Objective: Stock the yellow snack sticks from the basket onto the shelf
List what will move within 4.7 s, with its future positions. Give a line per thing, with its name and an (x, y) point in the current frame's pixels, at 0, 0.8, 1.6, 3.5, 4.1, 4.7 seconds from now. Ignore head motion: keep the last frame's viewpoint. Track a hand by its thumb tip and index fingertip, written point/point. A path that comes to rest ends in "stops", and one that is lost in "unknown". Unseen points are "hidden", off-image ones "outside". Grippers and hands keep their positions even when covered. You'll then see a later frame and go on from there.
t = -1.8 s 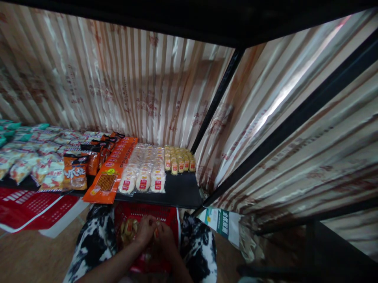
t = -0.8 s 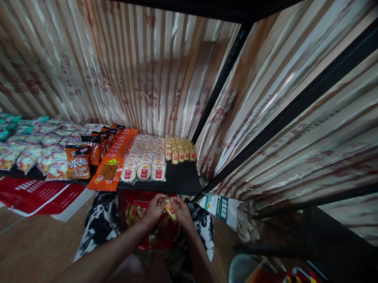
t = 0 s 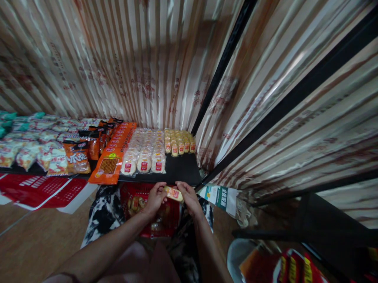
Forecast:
yellow snack stick with red label: (174, 193) (173, 182) (174, 160) (176, 147) stops
left hand: (168, 191)/(166, 185) (166, 181)/(167, 175) (173, 172)/(177, 164) (179, 156)/(174, 151) stops
right hand: (178, 183)/(175, 184) (173, 182)/(172, 179) (177, 162)/(176, 160) (175, 153)/(174, 150) stops

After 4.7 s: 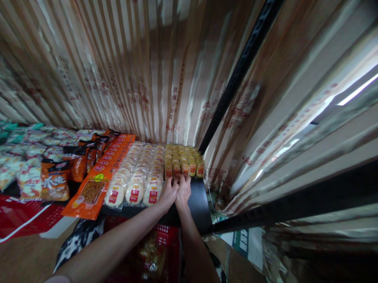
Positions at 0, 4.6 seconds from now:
left hand: (177, 183)/(177, 178) (126, 255)/(133, 245)
right hand: (177, 180)/(176, 176) (137, 258)/(135, 254)

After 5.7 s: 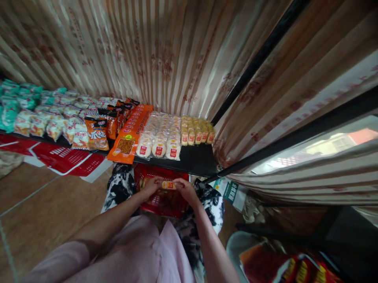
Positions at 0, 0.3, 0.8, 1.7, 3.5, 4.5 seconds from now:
yellow snack stick with red label: (168, 185) (173, 182) (177, 180) (194, 156) (208, 140) (208, 139)
left hand: (161, 185)/(164, 181) (166, 183)/(167, 174) (173, 175)/(175, 170) (188, 163)/(191, 155) (205, 147)/(207, 142) (206, 148)/(209, 143)
right hand: (175, 183)/(172, 183) (180, 183)/(179, 182) (182, 185)/(182, 179) (195, 161)/(193, 157) (208, 148)/(211, 141) (206, 148)/(208, 141)

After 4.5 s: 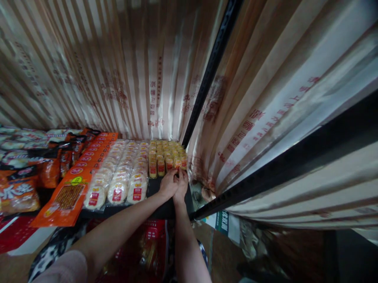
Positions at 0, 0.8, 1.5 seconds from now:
left hand: (175, 178)/(180, 170) (176, 179)/(182, 174) (176, 181)/(181, 178)

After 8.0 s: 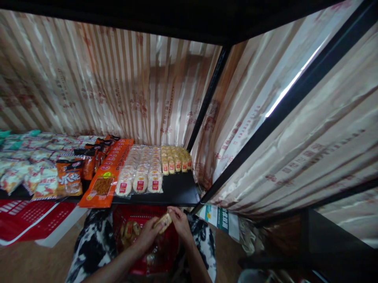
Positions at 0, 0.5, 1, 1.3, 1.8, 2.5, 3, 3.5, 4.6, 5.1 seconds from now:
yellow snack stick with red label: (163, 222) (168, 219) (168, 218) (169, 216) (170, 210) (168, 208) (171, 205) (173, 192) (167, 172) (166, 170)
right hand: (169, 209)/(166, 209) (173, 206)/(170, 210) (174, 204)/(171, 204) (175, 203)/(171, 203) (177, 203)/(173, 199) (179, 204)/(175, 199) (174, 205)/(174, 196) (175, 190)/(175, 184) (168, 172)/(169, 167) (168, 172)/(169, 166)

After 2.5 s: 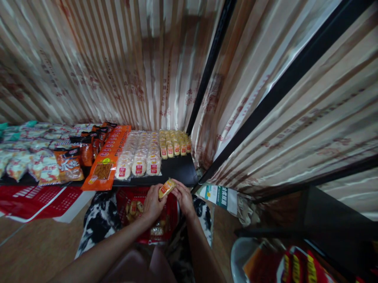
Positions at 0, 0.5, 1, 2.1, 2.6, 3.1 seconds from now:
yellow snack stick with red label: (166, 189) (169, 186) (171, 174) (165, 155) stops
left hand: (164, 196)/(163, 187) (167, 193)/(167, 184) (168, 186)/(169, 175) (171, 165)/(168, 159) stops
right hand: (176, 185)/(173, 180) (171, 186)/(172, 178) (173, 172)/(174, 167) (167, 156)/(167, 151) (167, 156)/(168, 150) (168, 158)/(168, 158)

